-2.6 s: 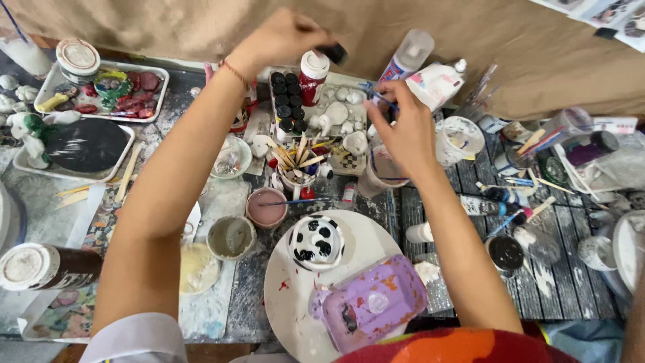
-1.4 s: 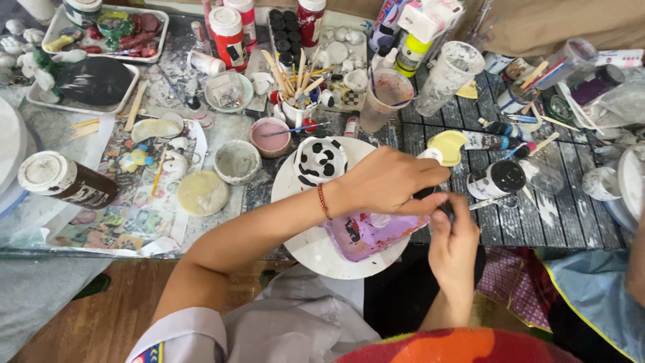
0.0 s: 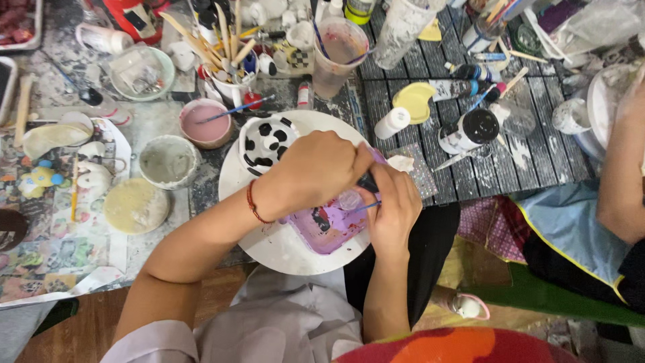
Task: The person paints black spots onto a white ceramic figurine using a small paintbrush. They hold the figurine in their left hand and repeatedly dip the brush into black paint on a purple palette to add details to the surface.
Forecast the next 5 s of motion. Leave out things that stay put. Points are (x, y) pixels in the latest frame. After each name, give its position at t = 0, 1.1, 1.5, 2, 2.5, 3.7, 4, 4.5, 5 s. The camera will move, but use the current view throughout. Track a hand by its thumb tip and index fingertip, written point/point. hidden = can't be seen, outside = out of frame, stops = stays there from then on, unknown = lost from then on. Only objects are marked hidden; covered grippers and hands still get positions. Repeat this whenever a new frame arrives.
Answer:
small black paint jar: (369, 183) (399, 185) (403, 172) (391, 163) (394, 166) (396, 164) (396, 164) (394, 164) (379, 158)
black jar lid: hidden (390, 146) (385, 138) (380, 142) (384, 146) (382, 144) (382, 143) (381, 142) (370, 136)
thin blue paintbrush: (367, 206) (420, 220) (475, 225) (454, 232) (446, 228) (442, 199) (440, 196) (435, 189) (456, 214)
left hand: (361, 175)/(353, 154) (396, 208)/(429, 173) (387, 186)/(416, 163) (372, 169)/(402, 150) (375, 169)/(402, 152) (375, 172)/(405, 149) (376, 172)/(406, 149) (376, 172)/(403, 149) (364, 169)/(381, 146)
right hand: (352, 186)/(375, 166) (389, 194)/(422, 180) (503, 230)/(460, 201) (472, 244)/(466, 228) (459, 232)/(451, 222) (475, 204)/(454, 198) (476, 198)/(451, 194) (471, 188)/(445, 188) (489, 215)/(471, 217)

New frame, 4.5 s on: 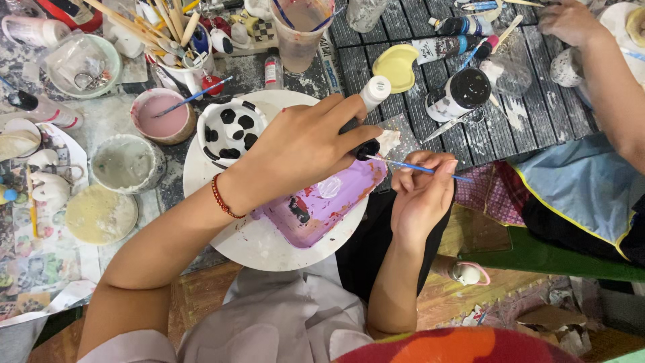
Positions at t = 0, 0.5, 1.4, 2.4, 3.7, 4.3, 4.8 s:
small black paint jar: (367, 148) (351, 142) (351, 150) (347, 146) stops
black jar lid: (350, 125) (339, 118) (342, 122) (338, 120) stops
thin blue paintbrush: (418, 168) (443, 195) (396, 198) (403, 202) (402, 207) stops
left hand: (348, 159)/(375, 131) (337, 156)/(352, 128) (337, 163)/(354, 140) (338, 143)/(352, 133) stops
right hand: (458, 165)/(430, 166) (477, 194)/(459, 196) (413, 192)/(414, 195) (428, 200)/(423, 203) (415, 201)/(424, 198) (410, 205)/(424, 201) (408, 206)/(420, 203)

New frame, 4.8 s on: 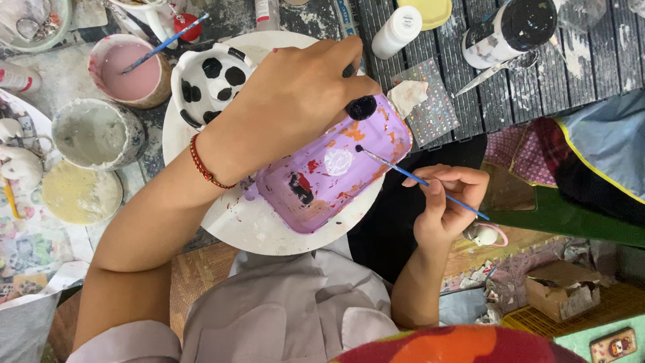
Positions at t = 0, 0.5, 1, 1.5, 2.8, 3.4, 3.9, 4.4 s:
small black paint jar: (361, 107) (360, 107) (363, 106) (408, 141) (428, 142) (430, 138) (423, 139) (425, 123)
black jar lid: (349, 71) (348, 71) (352, 69) (385, 84) (429, 121) (436, 125) (415, 110) (416, 96)
thin blue paintbrush: (422, 183) (419, 184) (420, 188) hidden (434, 197) (443, 180) (442, 187) (450, 171)
left hand: (348, 100)/(371, 89) (347, 101)/(370, 89) (350, 99)/(367, 89) (389, 161)/(436, 134) (404, 178)/(481, 51) (414, 166)/(492, 57) (414, 125)/(422, 91) (423, 123)/(430, 82)
right hand: (433, 177)/(447, 174) (428, 183)/(449, 176) (430, 191)/(449, 182) (530, 240)/(522, 206) (404, 144)/(446, 139) (404, 144)/(445, 138) (398, 151)/(445, 146) (406, 133)/(451, 128)

